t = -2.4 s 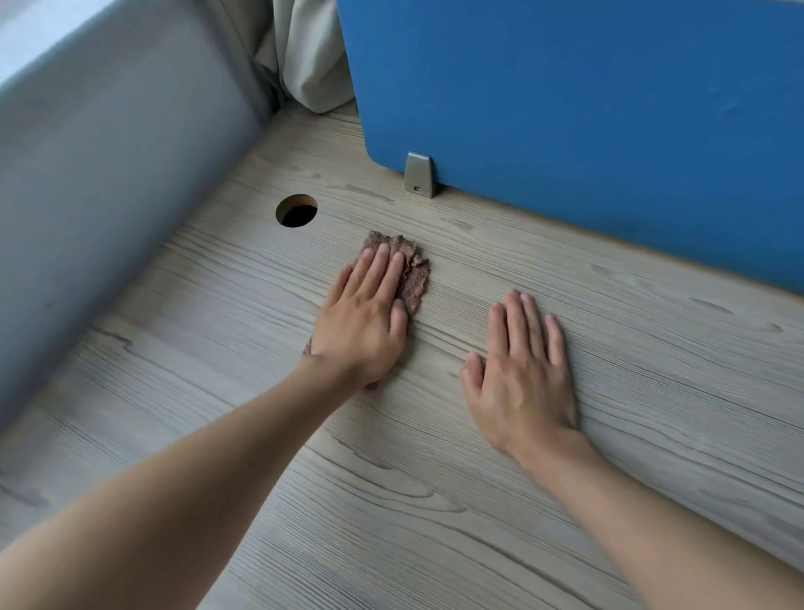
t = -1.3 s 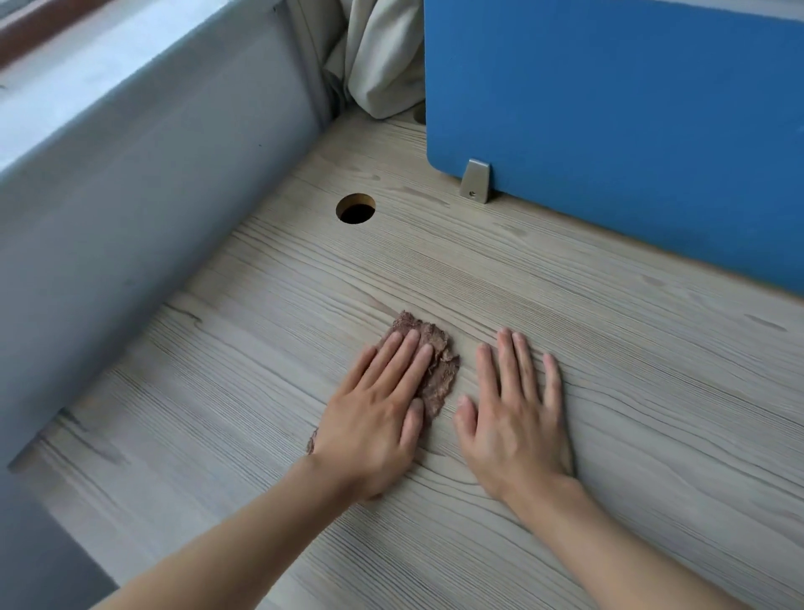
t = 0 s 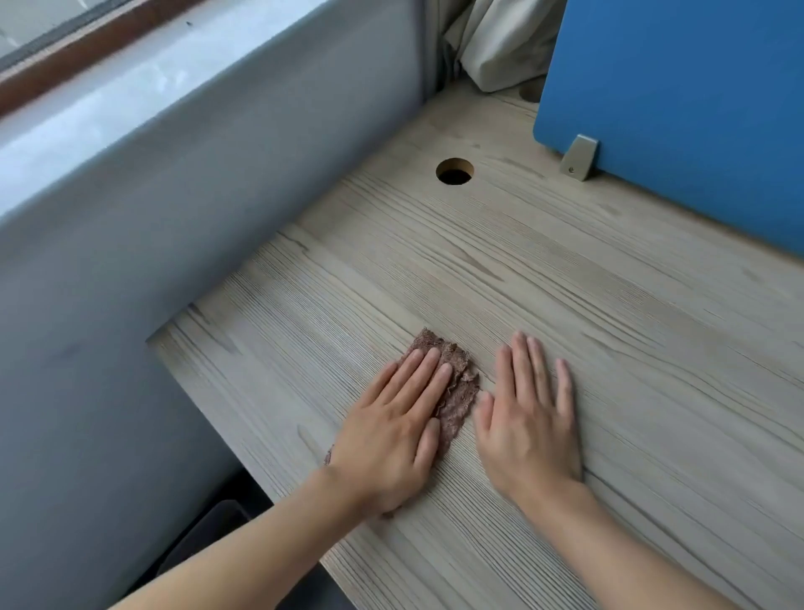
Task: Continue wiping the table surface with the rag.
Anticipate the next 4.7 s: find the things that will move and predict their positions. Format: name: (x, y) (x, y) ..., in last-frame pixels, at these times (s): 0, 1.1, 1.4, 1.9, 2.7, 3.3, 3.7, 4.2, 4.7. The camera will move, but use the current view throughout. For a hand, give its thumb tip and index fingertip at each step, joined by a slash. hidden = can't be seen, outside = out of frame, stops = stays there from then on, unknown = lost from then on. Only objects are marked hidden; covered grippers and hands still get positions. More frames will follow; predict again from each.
brown rag: (452, 382) (371, 392) (349, 384) (334, 362) (337, 335) (367, 342) (387, 336) (392, 308) (397, 277)
left hand: (437, 420)/(445, 364) (360, 428)/(362, 372) (331, 411)/(342, 358) (322, 393)/(328, 341) (325, 358)/(329, 312) (350, 369)/(362, 323) (370, 367)/(381, 319) (373, 331)/(388, 289) (380, 294)/(391, 253)
right hand: (489, 393)/(513, 350) (430, 397)/(468, 367) (413, 396)/(449, 354) (409, 393)/(438, 350) (404, 392)/(423, 350) (441, 338)/(463, 299) stops

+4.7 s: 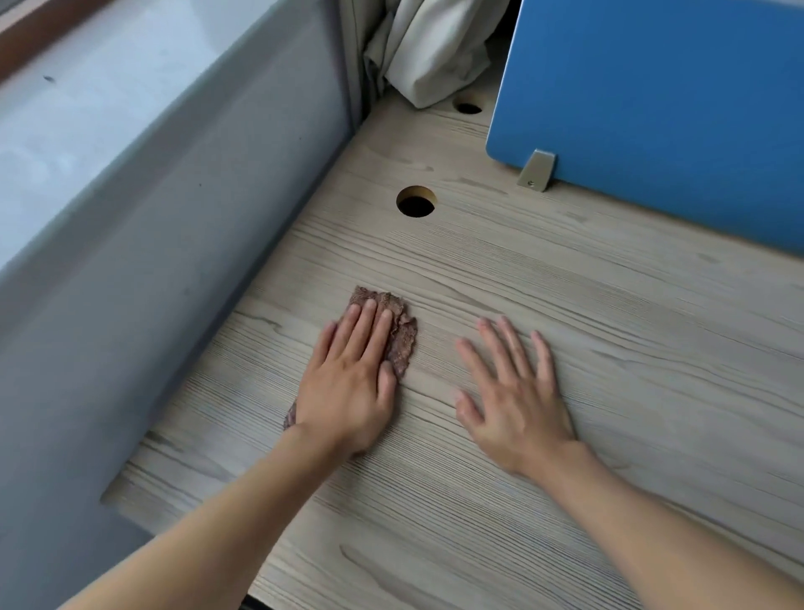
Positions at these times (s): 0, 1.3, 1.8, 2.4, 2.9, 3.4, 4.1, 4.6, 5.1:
brown rag: (396, 337) (445, 299) (471, 300) (471, 250) (490, 244) (506, 229) (513, 205) (481, 189) (447, 202)
left hand: (384, 362)/(380, 310) (442, 323)/(439, 275) (456, 327)/(462, 281) (460, 270)/(460, 226) (478, 267)/(480, 225) (492, 244)/(503, 205) (503, 223)/(508, 188) (471, 203)/(468, 168) (442, 216)/(431, 181)
right hand: (461, 393)/(465, 339) (484, 344)/(492, 301) (506, 312)/(517, 278) (511, 284)/(521, 258) (508, 284)/(522, 252) (507, 283)/(521, 252) (507, 284)/(523, 256) (462, 294)/(485, 260) (463, 290)/(485, 256)

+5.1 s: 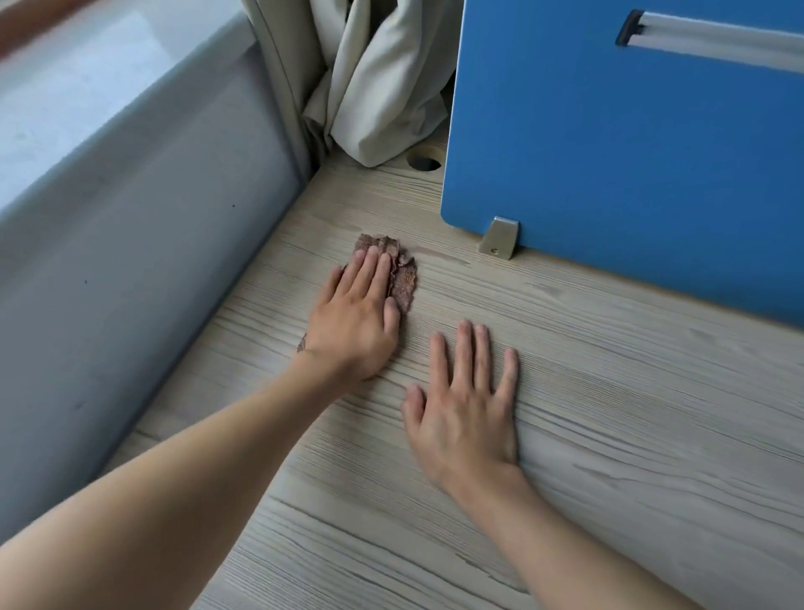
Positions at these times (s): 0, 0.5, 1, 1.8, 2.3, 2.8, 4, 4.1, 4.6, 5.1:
brown rag: (398, 277) (374, 313) (353, 393) (308, 458) (292, 542) (218, 564) (130, 585) (109, 556) (165, 548) (164, 509)
left hand: (391, 296)/(380, 252) (367, 345)/(356, 293) (342, 432)/(344, 371) (294, 505)/(290, 435) (275, 603)/(281, 518) outside/(202, 536) outside/(112, 566) outside/(87, 531) outside/(147, 530) (153, 564)/(148, 485)
right hand: (418, 386)/(445, 338) (373, 421)/(397, 367) (376, 418)/(401, 365) (336, 477)/(365, 411) (337, 478)/(365, 411) (296, 502)/(332, 427) (262, 530)/(291, 446) (262, 530)/(290, 448) (262, 530)/(292, 447) (264, 534)/(295, 453)

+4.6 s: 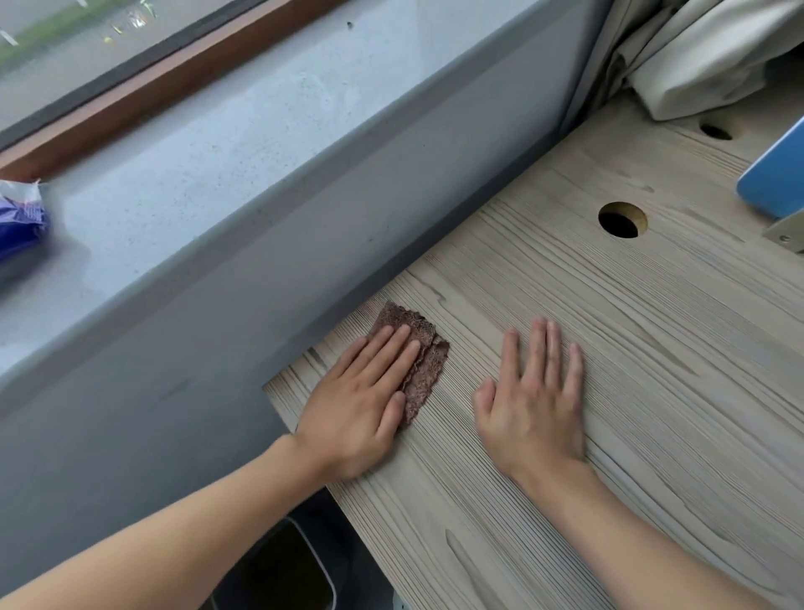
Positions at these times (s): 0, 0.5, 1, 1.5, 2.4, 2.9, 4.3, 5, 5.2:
brown rag: (423, 356) (430, 330) (432, 295) (461, 276) (494, 259) (507, 229) (578, 178) (705, 203) (692, 213)
left hand: (402, 388)/(412, 339) (418, 361)/(419, 310) (416, 312)/(418, 266) (447, 294)/(453, 253) (486, 283)/(485, 239) (496, 243)/(494, 203) (567, 194)/(566, 158) (682, 218)/(704, 192) (664, 225)/(688, 203)
right hand: (490, 379)/(523, 332) (491, 382)/(521, 338) (516, 336)/(540, 294) (514, 339)/(539, 303) (548, 311)/(558, 280) (605, 289)/(627, 252) (598, 294)/(623, 267) stops

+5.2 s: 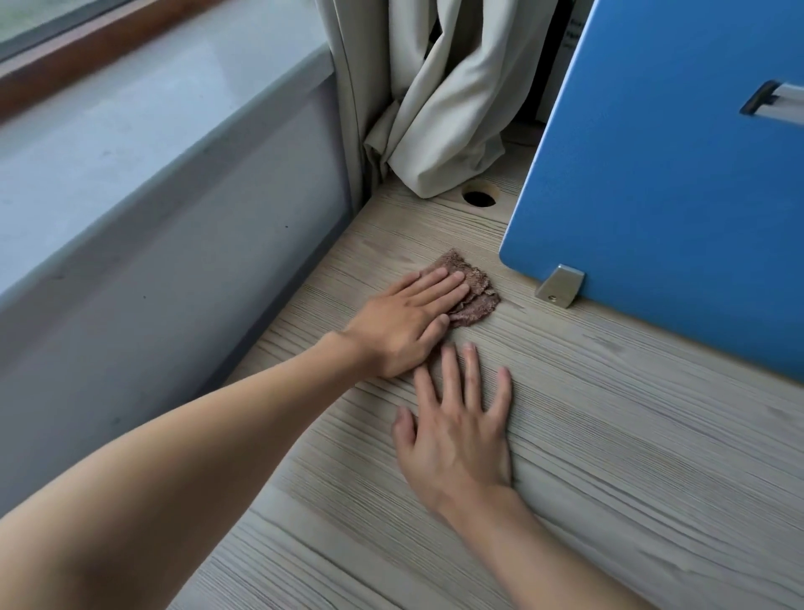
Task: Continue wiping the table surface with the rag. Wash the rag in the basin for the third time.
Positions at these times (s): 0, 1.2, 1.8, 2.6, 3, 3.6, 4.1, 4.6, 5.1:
brown rag: (469, 294) (415, 396) (431, 561) outside outside outside outside outside outside
left hand: (446, 316)/(465, 281) (393, 436)/(418, 391) outside/(463, 550) outside outside outside outside outside outside
right hand: (407, 409)/(427, 368) (429, 415)/(428, 341) outside/(450, 522) outside outside outside outside outside outside

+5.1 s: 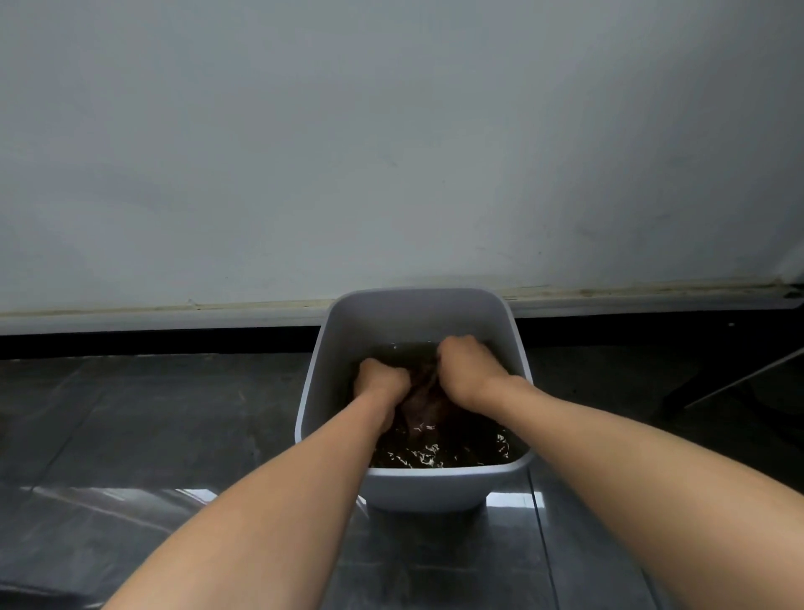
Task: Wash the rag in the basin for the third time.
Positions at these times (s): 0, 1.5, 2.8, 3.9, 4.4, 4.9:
brown rag: (425, 405) (427, 393) (410, 379) (422, 390) (405, 395) (417, 402)
left hand: (403, 375)/(403, 374) (413, 403)/(422, 383) (425, 399)/(395, 365) (422, 407)/(406, 364) (423, 361)/(430, 380) (418, 387)/(415, 383)
right hand: (450, 363)/(444, 372) (448, 403)/(440, 381) (434, 417)/(417, 366) (449, 403)/(439, 370) (420, 353)/(416, 366) (444, 407)/(440, 357)

